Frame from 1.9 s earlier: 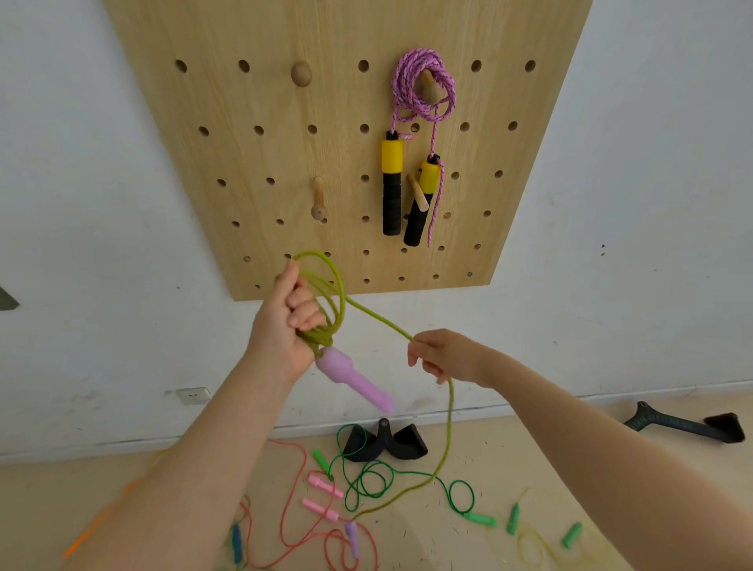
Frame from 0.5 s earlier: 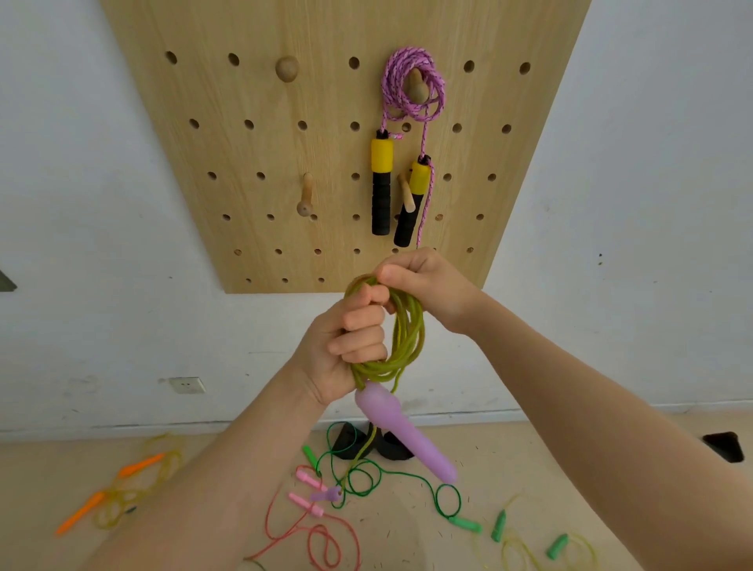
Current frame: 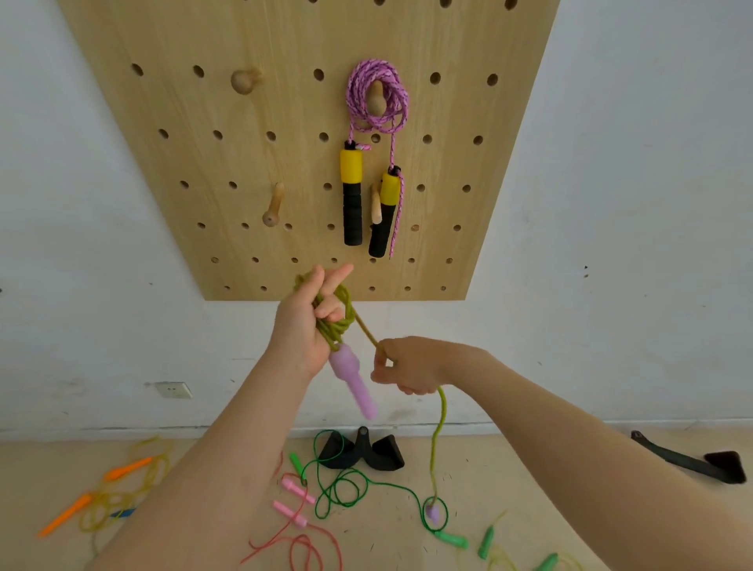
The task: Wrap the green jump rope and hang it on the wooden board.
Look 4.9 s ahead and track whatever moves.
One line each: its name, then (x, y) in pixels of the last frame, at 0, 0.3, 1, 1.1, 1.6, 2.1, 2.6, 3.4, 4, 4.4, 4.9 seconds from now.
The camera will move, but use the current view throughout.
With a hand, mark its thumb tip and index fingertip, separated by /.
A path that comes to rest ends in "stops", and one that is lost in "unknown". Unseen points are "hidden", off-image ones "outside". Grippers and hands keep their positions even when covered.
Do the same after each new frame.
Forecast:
yellow-green jump rope with lilac handles: (333, 316) (339, 319) (448, 338) (452, 341) (397, 329) (477, 350) (477, 344) (422, 321) (462, 381) (437, 391) (361, 312)
left hand: (319, 267)/(341, 271) (367, 304)/(361, 317) (421, 290)/(445, 317) (432, 278)/(454, 324) (400, 285)/(405, 291) (456, 273)/(472, 348) (483, 307)/(461, 328) (451, 314)/(449, 323) (493, 399)/(478, 383) (463, 413)/(462, 393) (373, 324)/(370, 305)
right hand: (372, 373)/(378, 372) (373, 358)/(399, 357) (420, 279)/(431, 285) (430, 280)/(439, 291) (442, 384)/(429, 385) (454, 337)/(478, 311) (472, 303)/(470, 329) (460, 387)/(465, 382) (462, 366)/(444, 297) (450, 400)/(395, 321) (362, 318)/(343, 277)

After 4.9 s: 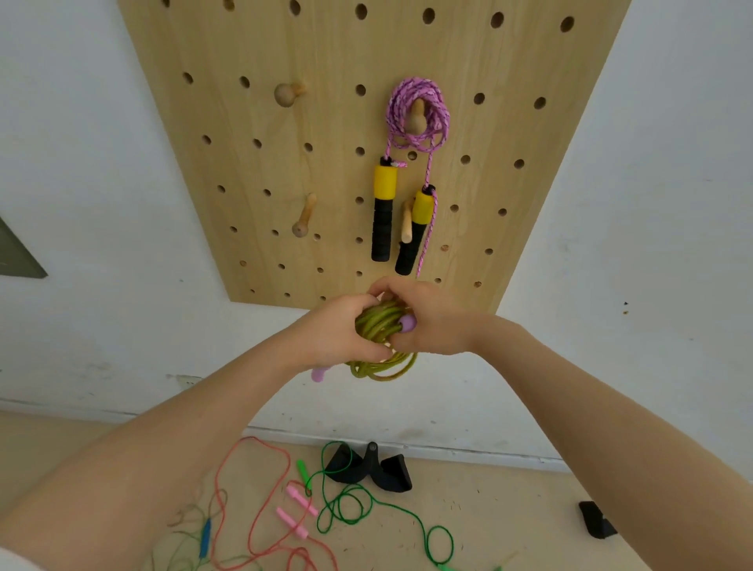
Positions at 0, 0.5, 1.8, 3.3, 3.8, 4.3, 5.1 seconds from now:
yellow-green jump rope with lilac handles: (381, 334) (287, 185) (308, 104) (270, 106) (297, 190) (249, 178) (242, 178)
left hand: (392, 349)/(391, 328) (291, 182)/(276, 143) (291, 77)/(297, 34) (260, 109)/(259, 89) (267, 149)/(275, 174) (252, 181)/(272, 175) (232, 182)/(260, 173)
right hand: (382, 341)/(366, 296) (299, 174)/(306, 159) (313, 75)/(322, 42) (268, 114)/(270, 111) (290, 174)/(312, 188) (247, 198)/(253, 188) (250, 179)/(254, 153)

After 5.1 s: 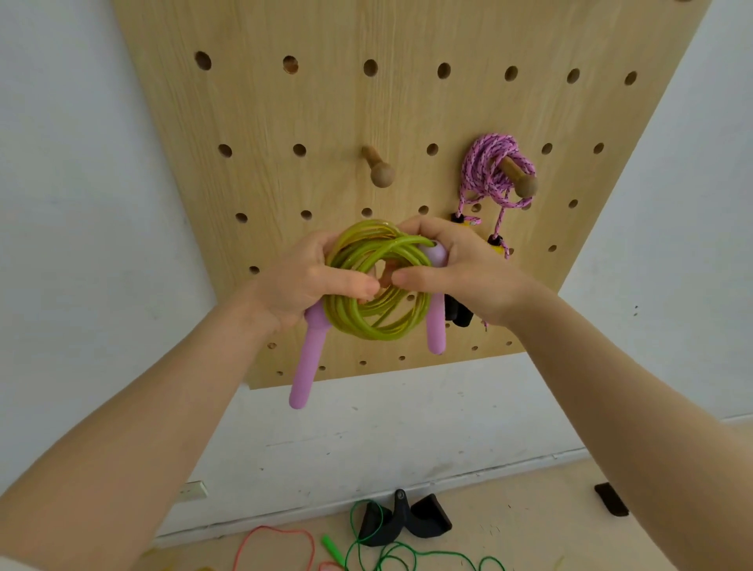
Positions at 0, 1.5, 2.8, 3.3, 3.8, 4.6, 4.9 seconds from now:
yellow-green jump rope with lilac handles: (378, 280) (373, 170) (402, 150) (422, 306) (417, 355) (388, 325) (400, 333)
left hand: (388, 293)/(397, 270) (376, 183)/(324, 120) (398, 154)/(389, 141) (419, 300)/(406, 302) (417, 357)/(400, 332) (383, 325)/(386, 334) (413, 337)/(407, 325)
right hand: (386, 279)/(379, 245) (389, 184)/(422, 115) (440, 148)/(441, 138) (440, 232)/(475, 267) (441, 276)/(452, 286) (390, 351)/(376, 349) (468, 323)/(463, 310)

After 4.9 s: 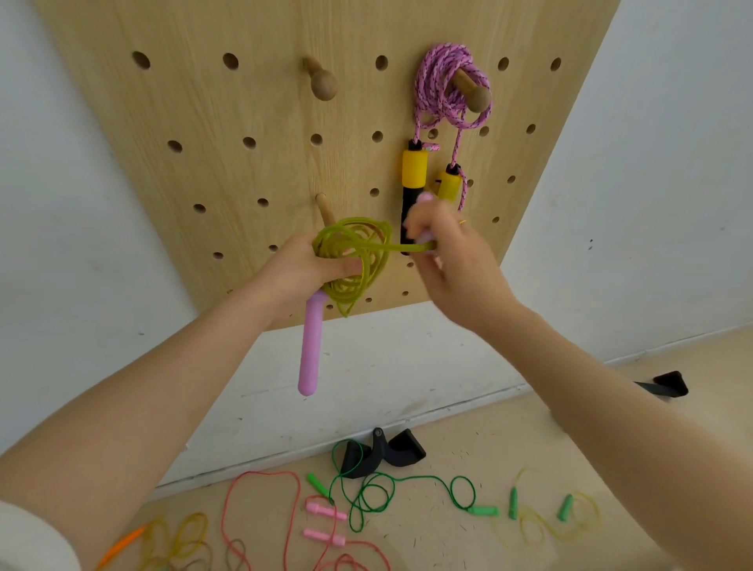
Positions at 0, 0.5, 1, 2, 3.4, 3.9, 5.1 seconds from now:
yellow-green jump rope with lilac handles: (354, 259) (393, 274) (395, 294) (402, 287) (378, 301) (363, 294) (336, 274)
left hand: (368, 265)/(362, 254) (395, 290)/(398, 265) (400, 284)/(395, 293) (404, 270)/(418, 273) (398, 310)/(394, 282) (368, 290)/(374, 289) (337, 285)/(340, 284)
right hand: (420, 243)/(414, 229) (473, 207)/(474, 206) (536, 190)/(487, 207) (408, 238)/(421, 198) (380, 284)/(376, 253) (398, 289)/(359, 280) (486, 272)/(375, 273)

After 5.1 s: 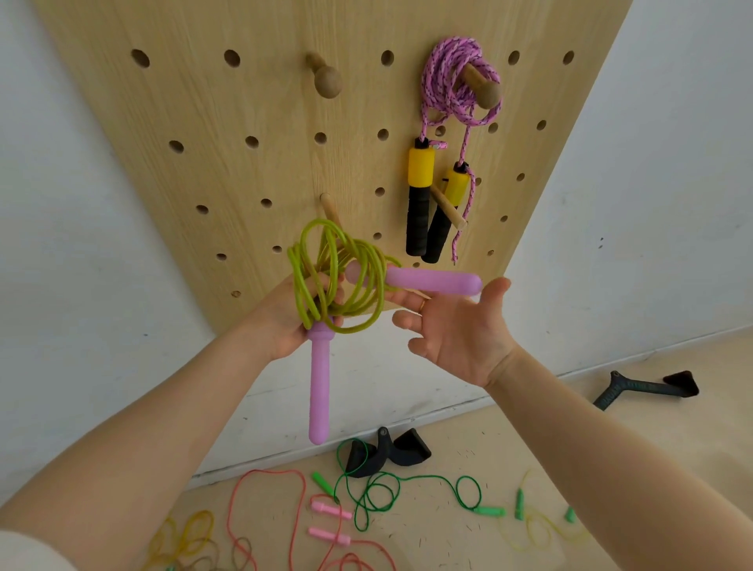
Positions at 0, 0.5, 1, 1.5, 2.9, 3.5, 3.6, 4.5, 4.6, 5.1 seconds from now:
yellow-green jump rope with lilac handles: (341, 278) (344, 294) (338, 320) (324, 347) (316, 371) (346, 384) (349, 378) (361, 272) (352, 238) (328, 98)
left hand: (342, 288)/(345, 288) (348, 301)/(354, 294) (360, 308)/(339, 320) (339, 325)/(337, 330) (324, 342)/(329, 345) (357, 362)/(363, 353) (362, 357)/(362, 352) (351, 261)/(353, 254) (334, 235)/(341, 214) (306, 71)/(307, 12)
right hand: (497, 277)/(381, 276) (468, 270)/(397, 289) (439, 268)/(413, 284) (424, 317)/(411, 330) (413, 384)/(420, 375) (386, 372)/(386, 345) (393, 344)/(367, 356) (359, 269)/(367, 220) (370, 213)/(364, 179) (339, 56)/(336, 40)

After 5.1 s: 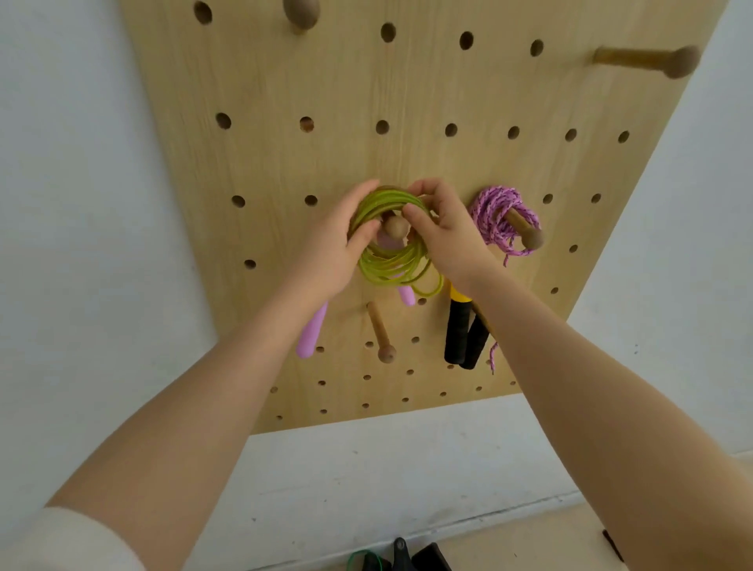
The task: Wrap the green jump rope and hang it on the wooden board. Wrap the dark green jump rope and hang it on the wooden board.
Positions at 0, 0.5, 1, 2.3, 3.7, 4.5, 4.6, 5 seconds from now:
dark green jump rope with green handles: (364, 560) (364, 560) (364, 560) (364, 560) outside (664, 448) (671, 459) outside
left hand: (376, 218)/(381, 175) (371, 212)/(363, 166) (402, 246)/(353, 166) outside (489, 565)/outside (641, 420)/(621, 380) (591, 427)/(555, 392) (659, 453)/(647, 442)
right hand: (404, 205)/(402, 194) (382, 204)/(388, 157) (391, 248)/(413, 181) outside outside (680, 492)/(697, 508) (722, 490)/(742, 508) outside

